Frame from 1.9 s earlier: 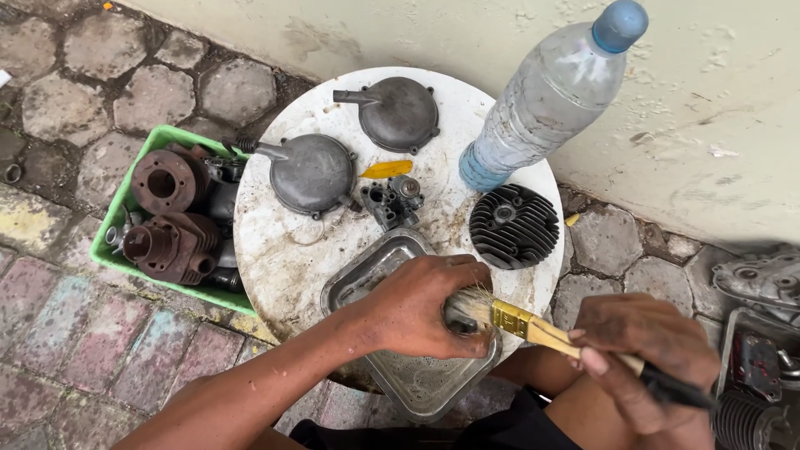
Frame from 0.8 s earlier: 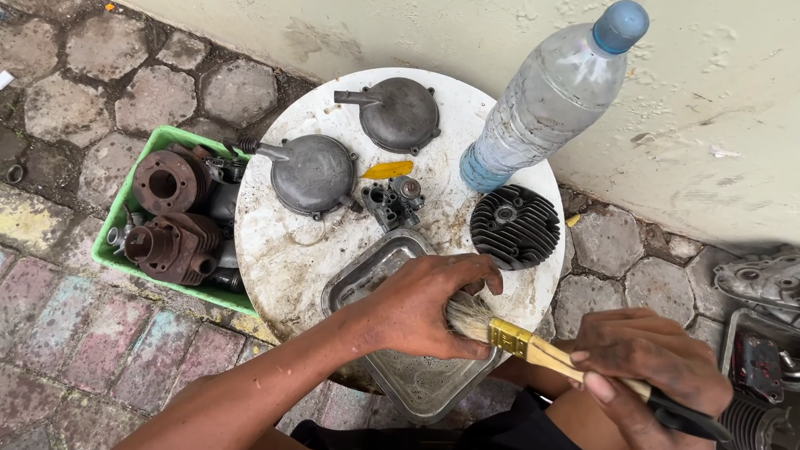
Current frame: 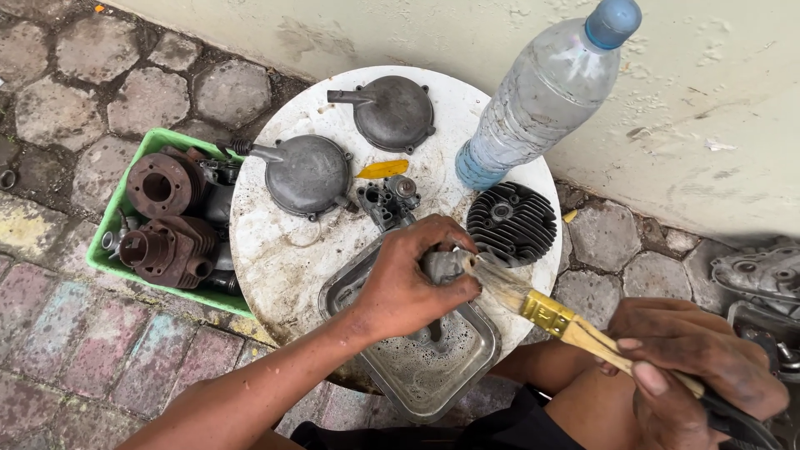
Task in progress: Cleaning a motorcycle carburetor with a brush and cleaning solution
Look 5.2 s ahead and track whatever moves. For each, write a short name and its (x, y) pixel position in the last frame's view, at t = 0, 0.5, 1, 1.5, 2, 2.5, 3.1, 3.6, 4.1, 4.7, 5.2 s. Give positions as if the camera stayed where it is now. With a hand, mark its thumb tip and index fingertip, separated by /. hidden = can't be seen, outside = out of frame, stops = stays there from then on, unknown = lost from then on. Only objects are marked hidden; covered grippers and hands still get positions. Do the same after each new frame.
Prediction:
grey metal carburetor: (446, 265) (439, 265) (434, 271) (433, 269) (433, 268) (423, 255) (356, 322) (387, 303) (402, 325) (395, 324) (402, 329)
wooden-handled paintbrush: (598, 344) (555, 342) (558, 344) (533, 369) (557, 355) (470, 356) (443, 358) (512, 329) (488, 369) (492, 365) (487, 320)
left hand: (475, 278)/(474, 253) (450, 227)/(455, 223) (441, 226)/(448, 223) (432, 222)/(449, 217) (441, 227)/(450, 223) (431, 208)/(436, 207) (300, 286)/(331, 274) (360, 299)/(352, 269) (377, 303)/(392, 272) (370, 298)/(395, 275) (362, 304)/(385, 289)
right hand: (631, 370)/(630, 354) (580, 357)/(574, 355) (579, 369)/(582, 388) (563, 386)/(569, 395) (578, 374)/(579, 390) (479, 384)/(468, 371) (437, 370)/(432, 367) (531, 337)/(526, 322) (521, 383)/(516, 383) (532, 366)/(521, 366) (497, 317)/(491, 314)

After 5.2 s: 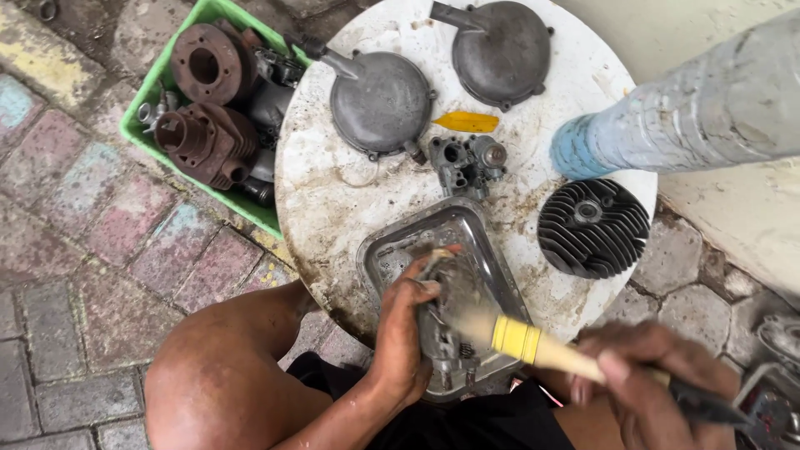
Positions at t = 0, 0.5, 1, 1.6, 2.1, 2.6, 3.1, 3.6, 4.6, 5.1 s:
grey metal carburetor: (448, 319) (446, 320) (459, 309) (458, 307) (461, 314) (444, 310) (446, 318) (471, 314) (458, 324) (452, 318)
wooden-handled paintbrush: (575, 363) (554, 355) (524, 382) (545, 371) (542, 395) (562, 395) (595, 380) (592, 397) (590, 370) (575, 402)
left hand: (414, 283)/(435, 264) (425, 290)/(442, 263) (422, 286)/(437, 257) (440, 285)/(437, 248) (438, 288)/(437, 254) (412, 285)/(446, 269) (413, 286)/(427, 285) (457, 293)/(471, 246) (442, 288)/(473, 272) (478, 304)/(442, 252)
right hand: (592, 366)/(581, 355) (584, 359)/(574, 348) (554, 413)/(552, 401) (567, 408)/(558, 402) (567, 414)/(565, 404) (598, 406)/(591, 416) (629, 406)/(615, 396) (617, 410)/(607, 407) (606, 399)/(589, 381) (598, 419)/(588, 404)

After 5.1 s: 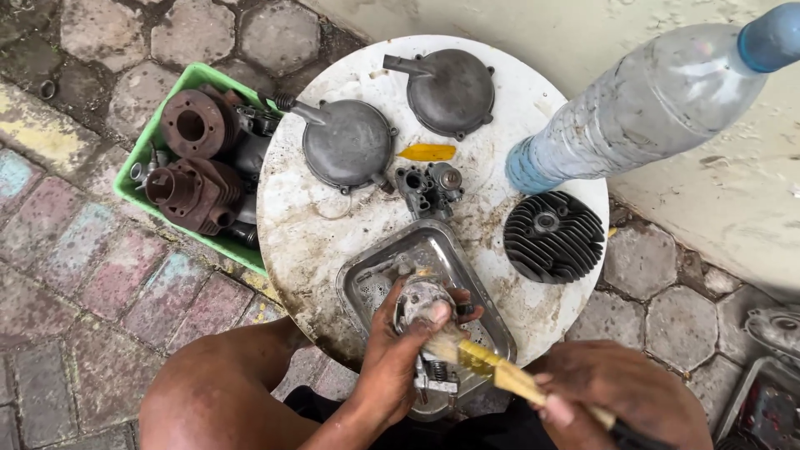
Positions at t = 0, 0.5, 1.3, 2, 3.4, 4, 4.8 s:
grey metal carburetor: (425, 330) (422, 319) (426, 323) (423, 330) (428, 343) (422, 353) (417, 355)
wooden-handled paintbrush: (525, 386) (518, 385) (543, 372) (519, 393) (525, 372) (520, 361) (521, 395)
left hand: (442, 312)/(415, 271) (436, 309)/(409, 271) (434, 302)/(391, 279) (418, 295)/(422, 267) (429, 299)/(451, 291) (416, 311)/(441, 305) (422, 313)/(442, 310)
right hand: (545, 399)/(536, 386) (542, 397)/(545, 411) (557, 389)/(556, 386) (521, 401)/(519, 399) (517, 367)/(522, 374) (528, 354)/(515, 366) (532, 390)/(534, 383)

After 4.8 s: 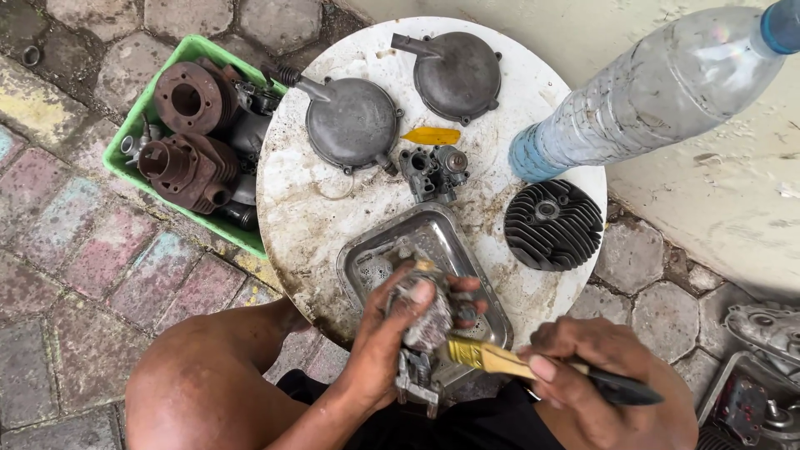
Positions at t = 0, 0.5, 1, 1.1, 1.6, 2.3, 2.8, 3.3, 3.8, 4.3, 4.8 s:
grey metal carburetor: (425, 329) (424, 322) (410, 308) (411, 307) (410, 308) (423, 320) (424, 321) (422, 326) (423, 322) (427, 332) (433, 344)
wooden-handled paintbrush: (531, 368) (533, 370) (502, 375) (529, 355) (506, 380) (514, 374) (541, 364) (525, 394) (531, 398) (564, 384) (552, 390)
left hand: (432, 287)/(450, 286) (425, 281)/(447, 273) (393, 256)/(439, 260) (392, 258)/(441, 258) (393, 259)/(445, 263) (411, 266)/(452, 277) (415, 267)/(459, 282) (413, 270)/(456, 283) (413, 272)/(458, 283) (421, 281)/(452, 293) (431, 289)/(473, 305)
right hand: (541, 364)/(548, 355) (550, 384)/(546, 386) (530, 399)/(532, 388) (550, 385)/(554, 401) (530, 397)/(530, 394) (540, 388)/(544, 407) (554, 368)/(552, 377) (531, 401)/(525, 390) (541, 397)/(535, 398) (571, 382)/(564, 377) (557, 384)/(550, 395)

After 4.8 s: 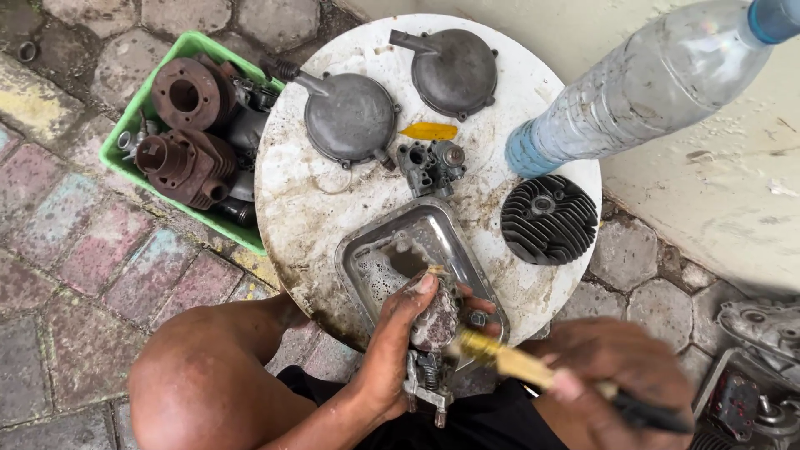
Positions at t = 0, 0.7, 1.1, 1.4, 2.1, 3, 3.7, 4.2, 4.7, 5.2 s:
grey metal carburetor: (432, 335) (419, 327) (423, 326) (419, 324) (433, 316) (432, 312) (427, 296) (424, 285) (423, 282) (418, 287)
wooden-handled paintbrush: (550, 378) (521, 382) (530, 364) (537, 374) (540, 372) (548, 373) (550, 382) (488, 385) (530, 373) (461, 381)
left hand: (430, 280)/(472, 297) (409, 275)/(455, 288) (410, 275)/(455, 284) (406, 276)/(450, 287) (408, 276)/(399, 263) (423, 283)/(398, 258) (427, 283)/(399, 253) (410, 273)/(412, 275) (405, 272)/(408, 281) (393, 258)/(411, 262)
right hand: (556, 371)/(549, 382) (518, 388)/(526, 400) (528, 378)/(541, 394) (541, 371)/(531, 375) (558, 373)/(551, 380) (567, 380)/(554, 381) (568, 403)/(561, 394) (524, 410)/(529, 410) (549, 411)/(557, 407) (506, 425)/(511, 415)

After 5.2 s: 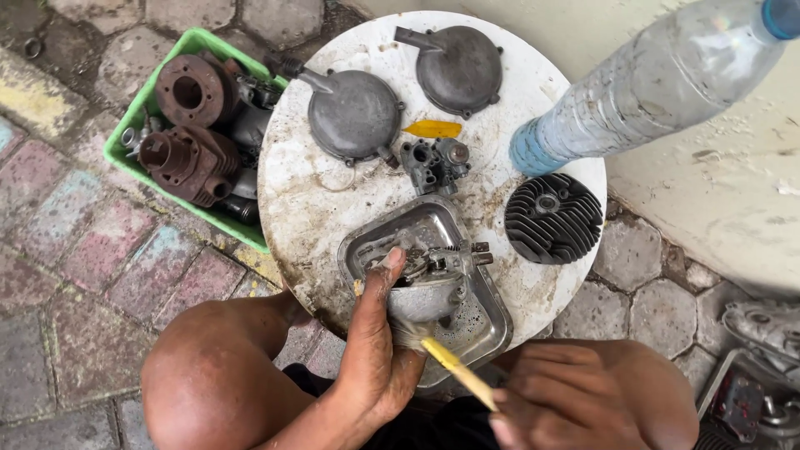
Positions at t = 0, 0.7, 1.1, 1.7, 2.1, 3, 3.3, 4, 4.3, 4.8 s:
wooden-handled paintbrush: (465, 378) (479, 373) (482, 374) (546, 373) (562, 364) (564, 373) (563, 363) (568, 367) (574, 355) (550, 375)
left hand: (397, 255)/(416, 258) (386, 252)/(418, 252) (395, 256)/(422, 261) (385, 255)/(410, 247) (390, 257)/(402, 261) (387, 258)/(397, 256) (380, 260)/(389, 257) (374, 262)/(392, 255) (374, 261)/(387, 255) (364, 271)/(390, 260)
right hand: (509, 422)/(515, 412) (507, 419)/(517, 400) (512, 413)/(518, 385) (586, 414)/(583, 382) (605, 399)/(598, 380) (607, 407)/(606, 392) (615, 392)/(609, 385) (620, 407)/(621, 407) (625, 394)/(622, 396) (606, 407)/(597, 408)

